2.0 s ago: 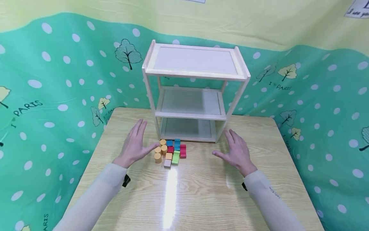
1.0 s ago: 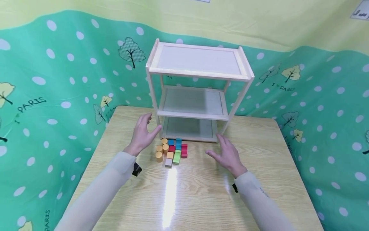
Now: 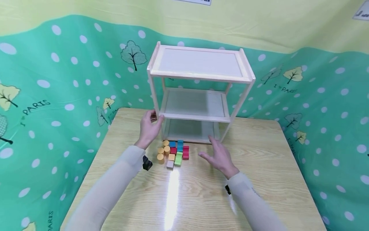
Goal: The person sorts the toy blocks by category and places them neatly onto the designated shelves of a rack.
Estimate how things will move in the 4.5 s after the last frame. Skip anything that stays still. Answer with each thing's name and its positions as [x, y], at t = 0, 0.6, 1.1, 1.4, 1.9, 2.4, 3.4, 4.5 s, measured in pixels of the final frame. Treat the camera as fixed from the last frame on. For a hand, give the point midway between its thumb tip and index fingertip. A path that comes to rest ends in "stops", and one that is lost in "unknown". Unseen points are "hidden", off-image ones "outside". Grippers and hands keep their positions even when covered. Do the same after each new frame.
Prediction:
right hand: [203, 145] [199, 145] [196, 146] [193, 148] [188, 149] [184, 150] [181, 152] [186, 152]

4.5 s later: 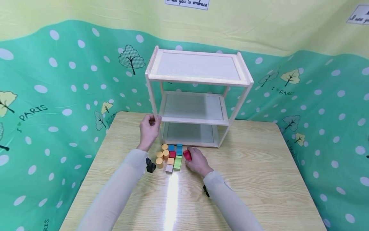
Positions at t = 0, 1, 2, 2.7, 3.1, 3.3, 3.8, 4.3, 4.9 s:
red arch block: [187, 155] [189, 156] [189, 156] [190, 156] [192, 155] [193, 154] [195, 152] [200, 147] [200, 139]
right hand: [185, 155] [187, 156] [187, 157] [189, 157] [191, 156] [191, 155] [191, 152] [196, 147] [197, 139]

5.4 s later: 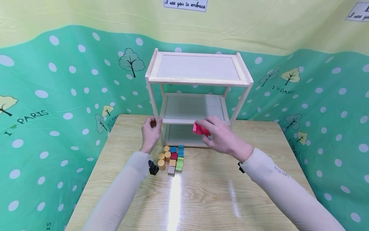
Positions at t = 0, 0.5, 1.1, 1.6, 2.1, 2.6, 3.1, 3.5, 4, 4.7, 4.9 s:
red arch block: [201, 130] [196, 118] [191, 103] [186, 87] [179, 76] [170, 71] stops
right hand: [197, 130] [193, 118] [186, 102] [180, 86] [172, 74] [163, 68] [161, 71] [161, 71] [161, 72] [163, 68] [166, 69]

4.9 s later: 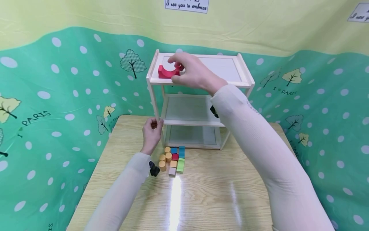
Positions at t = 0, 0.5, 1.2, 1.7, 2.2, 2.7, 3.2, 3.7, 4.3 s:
right hand: [167, 70] [178, 70] [189, 85] [189, 103] [189, 120] [187, 132] [185, 140] [183, 147] [183, 152]

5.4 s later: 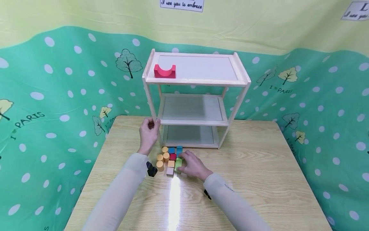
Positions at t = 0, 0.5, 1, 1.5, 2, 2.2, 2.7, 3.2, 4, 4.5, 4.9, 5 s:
green arch block: [178, 164] [178, 165] [179, 165] [180, 165] [180, 165] [181, 165] [181, 165] [181, 165] [182, 164] [183, 164] [186, 162] [186, 161]
right hand: [175, 164] [175, 165] [176, 165] [174, 166] [175, 167] [175, 167] [176, 167] [177, 166] [178, 167] [179, 165] [183, 162] [184, 162]

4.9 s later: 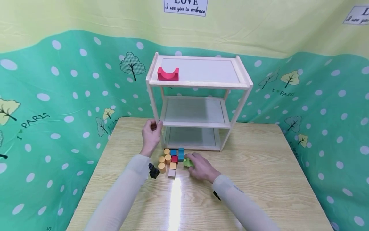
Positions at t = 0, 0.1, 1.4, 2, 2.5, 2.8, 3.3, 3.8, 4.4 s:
green arch block: [188, 164] [189, 163] [197, 148] [198, 142] [196, 134] [198, 125] [200, 117] [204, 105] [203, 87]
right hand: [185, 164] [186, 163] [194, 149] [195, 143] [194, 135] [196, 125] [198, 117] [201, 105] [202, 85]

